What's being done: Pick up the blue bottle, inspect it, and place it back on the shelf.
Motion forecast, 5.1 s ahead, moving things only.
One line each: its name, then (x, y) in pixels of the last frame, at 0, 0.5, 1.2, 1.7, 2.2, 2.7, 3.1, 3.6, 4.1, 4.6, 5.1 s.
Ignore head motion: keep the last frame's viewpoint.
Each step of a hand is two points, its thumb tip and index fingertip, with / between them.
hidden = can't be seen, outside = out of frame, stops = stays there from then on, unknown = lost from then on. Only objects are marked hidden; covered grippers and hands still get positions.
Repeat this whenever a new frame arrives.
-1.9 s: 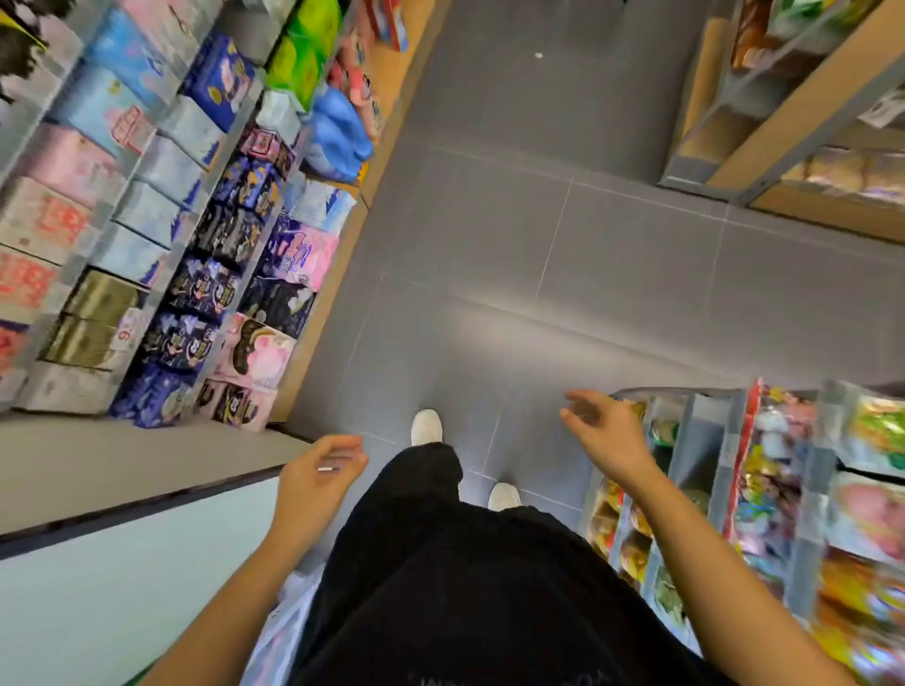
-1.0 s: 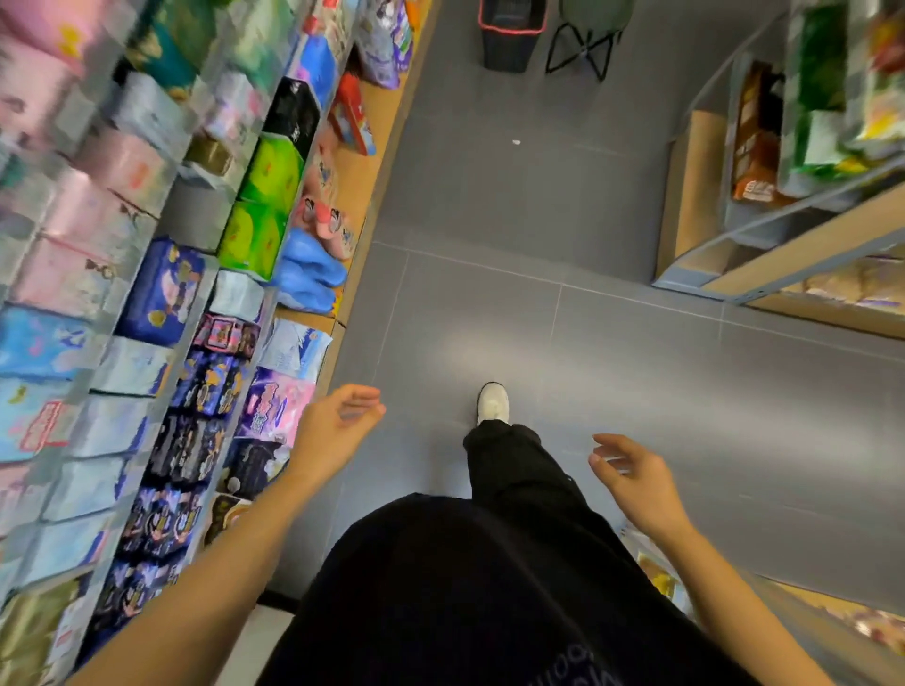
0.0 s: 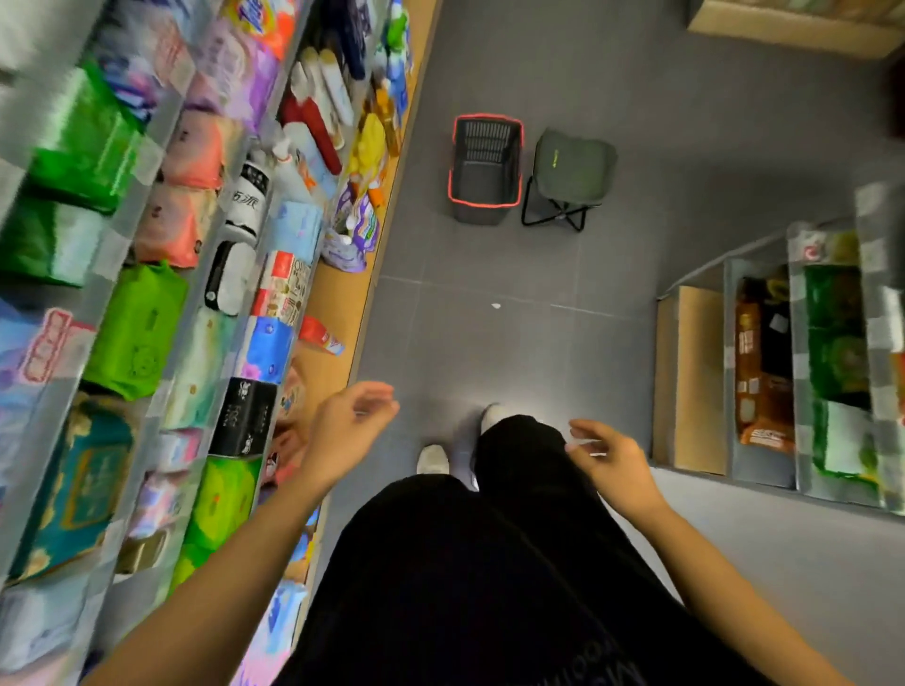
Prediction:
small blue bottle with white cap: hidden (390, 96) (390, 96) (390, 96) (390, 96) (390, 96) (394, 98) (424, 79) (455, 93) (468, 91) (475, 92)
left hand: (394, 407)/(395, 394) (429, 207)/(428, 202) (414, 16)/(412, 16) outside (440, 4)/outside (428, 102)/(424, 100) (411, 113)/(407, 113) (434, 86)/(415, 85) (461, 97)/(446, 95) (469, 95)/(456, 94) (485, 94)/(463, 95)
right hand: (566, 448)/(567, 427) (588, 218)/(588, 210) outside outside outside (401, 95)/(376, 90) (396, 91)/(380, 92) (418, 67)/(403, 54) (447, 67)/(439, 61) (460, 61)/(454, 53) (459, 67)/(456, 66)

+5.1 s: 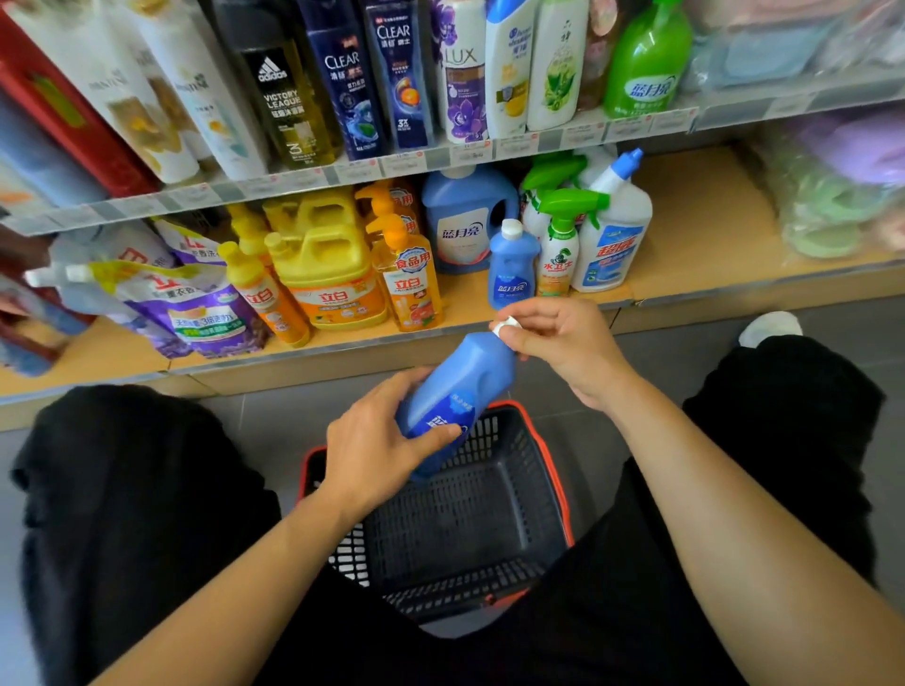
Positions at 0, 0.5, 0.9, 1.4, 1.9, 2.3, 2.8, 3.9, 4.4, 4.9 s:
small blue bottle with white cap: (455, 399) (453, 398) (438, 337) (439, 287) (431, 298) (441, 339) (446, 312) (446, 283) (450, 305) (442, 341)
left hand: (458, 430)/(429, 371) (454, 428)/(432, 378) (433, 338)/(435, 330) (409, 278)/(416, 264) (407, 271)/(418, 276) (425, 326)/(444, 297) (430, 323)/(424, 291) (423, 301)/(441, 288) (413, 285)/(430, 278) (430, 308)/(426, 277)
right hand: (499, 330)/(496, 319) (496, 331)/(489, 293) (461, 333)/(453, 268) (447, 331)/(445, 258) (431, 311)/(429, 269) (444, 332)/(437, 306) (454, 288)/(448, 274) (460, 319)/(439, 270) (450, 325)/(441, 283) (452, 341)/(447, 319)

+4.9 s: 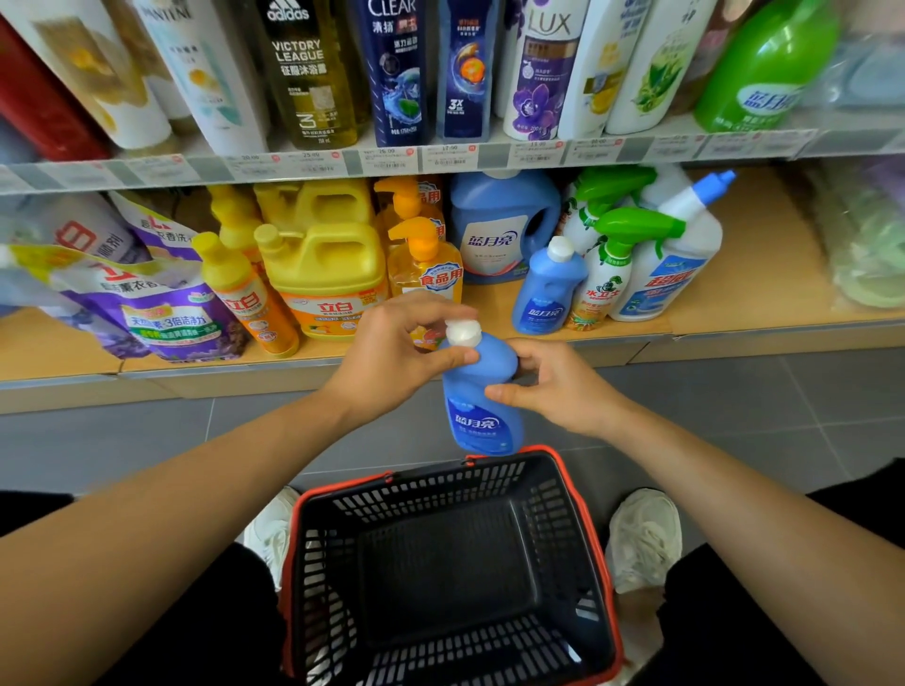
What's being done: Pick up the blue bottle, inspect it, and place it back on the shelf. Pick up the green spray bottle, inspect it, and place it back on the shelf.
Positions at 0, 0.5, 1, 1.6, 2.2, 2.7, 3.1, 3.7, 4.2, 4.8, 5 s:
small blue bottle with white cap: (481, 392) (481, 403) (455, 402) (441, 415) stops
small blue bottle with white cap: (547, 287) (547, 287) (554, 285) (548, 301) (502, 344) (463, 379) (461, 373) (476, 366) (487, 341) (501, 359) (503, 359)
left hand: (474, 354)/(469, 311) (470, 378)/(478, 337) (460, 394)/(458, 369) (442, 408)/(433, 391) (504, 371)/(495, 313) (468, 388)/(475, 348) (479, 390)/(466, 350) (477, 375)/(475, 341) (477, 322)/(472, 313) (439, 284)/(462, 258) (433, 279)/(466, 255)
right hand: (490, 390)/(484, 359) (488, 406)/(479, 373) (564, 292)/(574, 231) (548, 293)/(558, 269) (529, 299)/(522, 269) (509, 335)/(493, 316) (500, 314)/(507, 311) (508, 304)/(508, 279) (497, 326)/(490, 301) (508, 332)/(485, 317) (507, 329)/(486, 316)

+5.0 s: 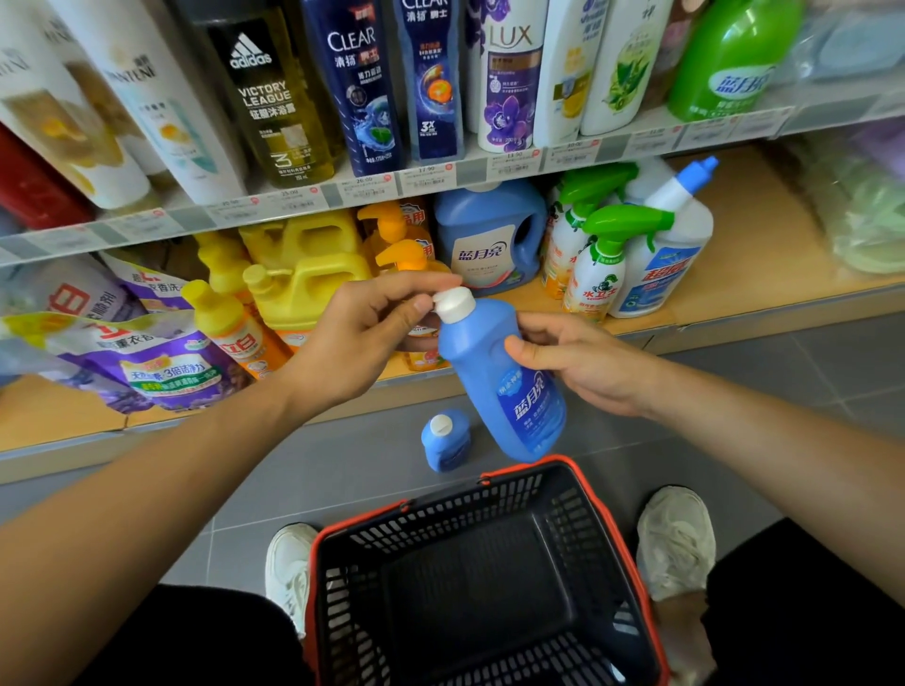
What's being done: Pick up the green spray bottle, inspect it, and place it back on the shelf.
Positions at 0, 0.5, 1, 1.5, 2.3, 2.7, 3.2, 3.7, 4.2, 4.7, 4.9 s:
small blue bottle with white cap: (503, 376) (494, 380) (490, 335) (484, 335) (494, 350) (504, 344) (504, 308) (489, 339) (501, 377) (506, 397) (509, 389)
left hand: (423, 302)/(454, 275) (429, 291)/(459, 270) (485, 407)/(477, 370) (465, 353)/(440, 320) (458, 322)/(477, 288) (454, 335)/(462, 300) (493, 410)/(476, 353) (460, 363)/(445, 324) (465, 351)/(458, 326) (491, 384)/(486, 348) (509, 379)/(500, 354)
right hand: (505, 344)/(483, 332) (495, 362)/(479, 305) (513, 310)/(506, 287) (524, 331)/(536, 279) (497, 385)/(494, 325) (501, 370)/(501, 316) (512, 331)/(514, 284) (516, 362)/(513, 260) (500, 402)/(497, 345) (514, 419)/(496, 368) (582, 299)/(585, 245)

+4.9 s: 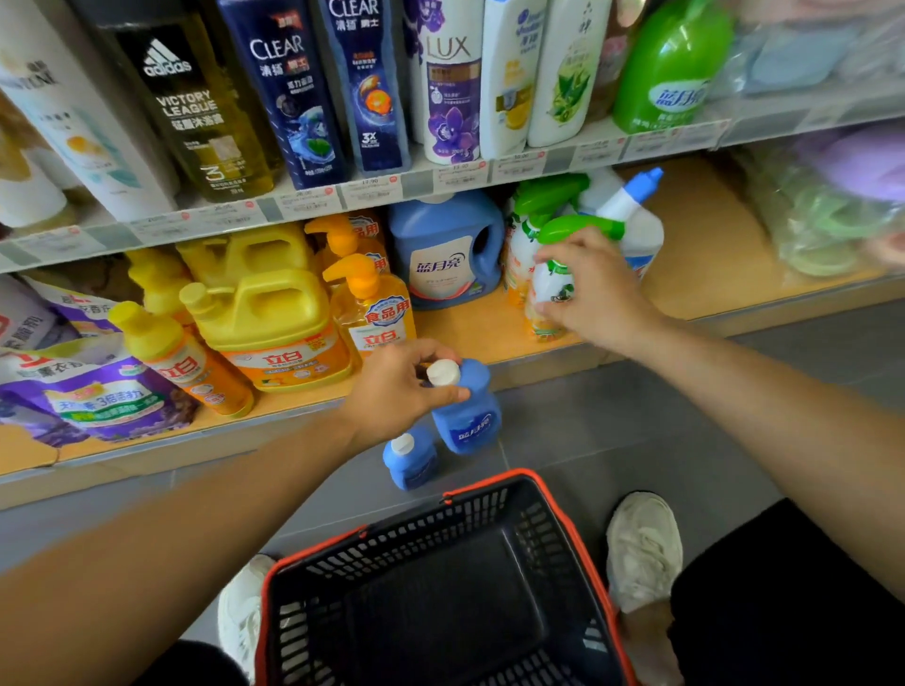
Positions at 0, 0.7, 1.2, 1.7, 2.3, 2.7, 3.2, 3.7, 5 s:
small blue bottle with white cap: (464, 406) (478, 437) (468, 457) stops
white and orange spray bottle with green trigger: (554, 283) (576, 294) (525, 382) (422, 435) (445, 434) (454, 421) (477, 438) (473, 438) (492, 406)
left hand: (466, 394)/(456, 369) (473, 441)/(479, 419) (495, 402)/(475, 316) (447, 409)/(429, 349) (468, 428)/(453, 353) (489, 414)/(468, 373) (490, 417)/(487, 392) (472, 409)/(493, 393) (465, 382)/(459, 379)
right hand: (537, 311)/(538, 255) (556, 273)/(553, 232) (506, 306)/(490, 265) (481, 306)/(510, 287) (455, 311)/(444, 291) (460, 299)/(456, 289) (472, 280)/(435, 287) (476, 267)/(426, 280) (471, 292)/(464, 291)

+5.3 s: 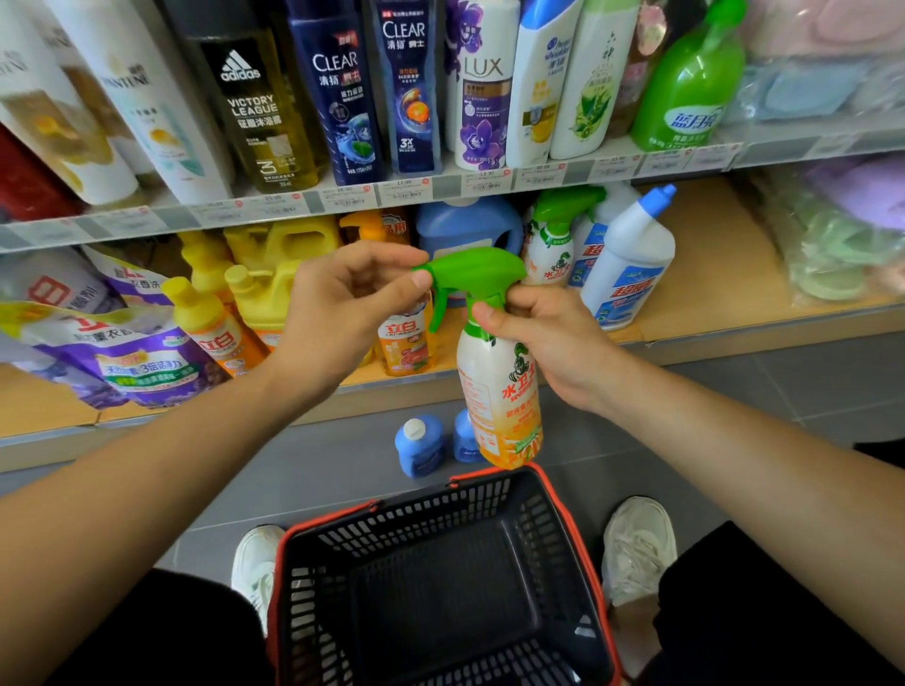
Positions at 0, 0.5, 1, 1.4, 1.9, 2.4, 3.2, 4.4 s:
white and orange spray bottle with green trigger: (498, 368) (491, 357) (492, 371) (487, 367) (480, 336) (454, 333) (457, 348) (480, 310)
left hand: (423, 280)/(420, 258) (412, 283)/(417, 278) (415, 281)/(415, 256) (444, 358)/(444, 337) (481, 419)/(456, 371) (448, 361)/(418, 298) (425, 313)/(439, 279) (442, 307)/(416, 239)
right hand: (476, 313)/(469, 306) (470, 320)/(470, 307) (474, 321)/(467, 317) (483, 303)/(479, 310) (478, 311)/(490, 294) (476, 370)/(482, 299) (467, 395)/(463, 320) (474, 339)/(489, 270)

